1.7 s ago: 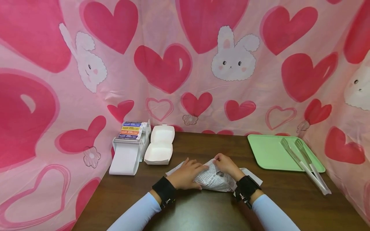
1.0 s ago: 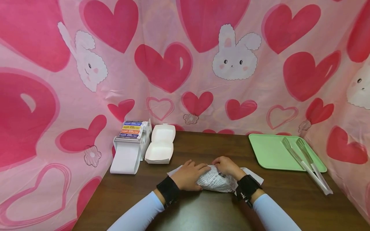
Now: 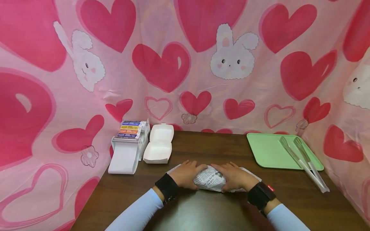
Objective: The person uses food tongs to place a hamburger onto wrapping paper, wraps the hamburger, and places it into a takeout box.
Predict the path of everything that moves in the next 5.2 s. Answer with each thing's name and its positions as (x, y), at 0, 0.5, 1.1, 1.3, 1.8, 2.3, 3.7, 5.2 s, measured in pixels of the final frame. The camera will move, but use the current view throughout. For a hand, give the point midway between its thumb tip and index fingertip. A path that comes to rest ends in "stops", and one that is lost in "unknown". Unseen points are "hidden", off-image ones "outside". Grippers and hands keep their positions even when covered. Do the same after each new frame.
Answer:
hamburger in printed wrapping paper: (210, 178) (208, 178) (210, 178) (213, 179) (213, 179) (213, 179) (206, 178) (202, 179)
right hand: (214, 180) (212, 178) (215, 175) (232, 164) (250, 178) (238, 166) (205, 178) (206, 182)

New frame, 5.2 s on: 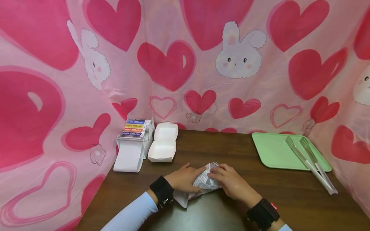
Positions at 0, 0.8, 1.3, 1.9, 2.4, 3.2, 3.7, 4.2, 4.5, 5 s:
left hand: (202, 181) (188, 198) (193, 215) (206, 185) (208, 165) (209, 171) (209, 177) (208, 184) (208, 183) (206, 182)
right hand: (210, 181) (212, 180) (211, 180) (211, 182) (214, 175) (217, 182) (218, 183) (214, 180) (210, 184) (210, 186)

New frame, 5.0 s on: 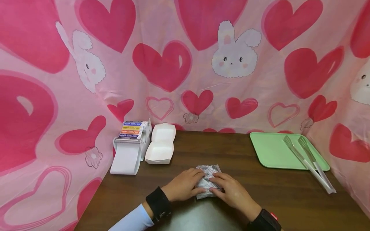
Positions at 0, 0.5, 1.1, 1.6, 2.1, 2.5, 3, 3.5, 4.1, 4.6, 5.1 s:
black sticker label: (128, 136) (128, 136) (128, 136) (128, 136) (128, 136) (128, 136) (128, 136) (126, 140) (126, 139) (129, 137) (162, 137)
left hand: (203, 183) (148, 152) (116, 153) (111, 157) (110, 160) (109, 164) (109, 164) (108, 142) (110, 144) (115, 135) (152, 136)

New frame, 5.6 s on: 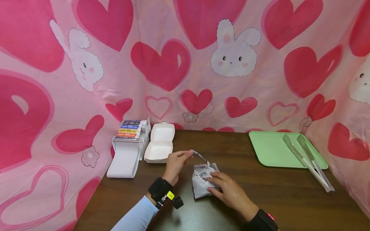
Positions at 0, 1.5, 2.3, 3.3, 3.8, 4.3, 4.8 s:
black sticker label: (200, 156) (204, 170) (203, 170) (206, 170) stops
left hand: (190, 153) (194, 173) (192, 171) (202, 178) (202, 178) (203, 181) (203, 184)

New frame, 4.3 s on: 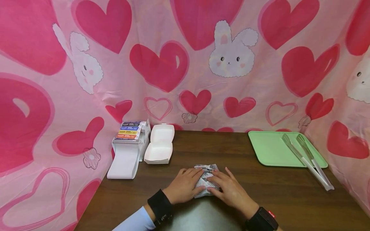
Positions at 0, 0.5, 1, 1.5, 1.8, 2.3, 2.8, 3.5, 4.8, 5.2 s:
hamburger in printed wrapping paper: (206, 181) (206, 181) (206, 180) (208, 180) (213, 181) (223, 181) (228, 181) (231, 181) (236, 182) (239, 182)
white clamshell takeout box: (160, 144) (160, 144) (160, 144) (160, 144) (160, 144) (160, 144) (160, 144) (163, 148) (192, 159) (197, 162)
black sticker label: (207, 170) (206, 170) (206, 170) (208, 169) (210, 170) (221, 170) (226, 171) (230, 170) (235, 171) (238, 172)
left hand: (202, 180) (202, 184) (201, 186) (204, 185) (197, 179) (172, 164) (160, 163) (165, 168) (194, 185) (199, 188)
right hand: (205, 187) (205, 187) (205, 187) (208, 186) (213, 187) (224, 187) (229, 187) (233, 188) (238, 189) (241, 189)

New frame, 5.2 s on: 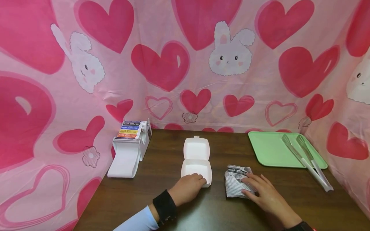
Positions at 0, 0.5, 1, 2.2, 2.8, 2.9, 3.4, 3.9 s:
hamburger in printed wrapping paper: (239, 182) (242, 183) (246, 185) (247, 186) stops
white clamshell takeout box: (197, 161) (203, 163) (207, 164) stops
black sticker label: (238, 171) (241, 172) (245, 174) (247, 175) stops
left hand: (199, 187) (207, 192) (211, 192) (213, 194) (221, 192) (225, 192) (241, 180) (244, 177)
right hand: (240, 189) (245, 191) (248, 191) (250, 193) (252, 189) (253, 186) (264, 178) (263, 179)

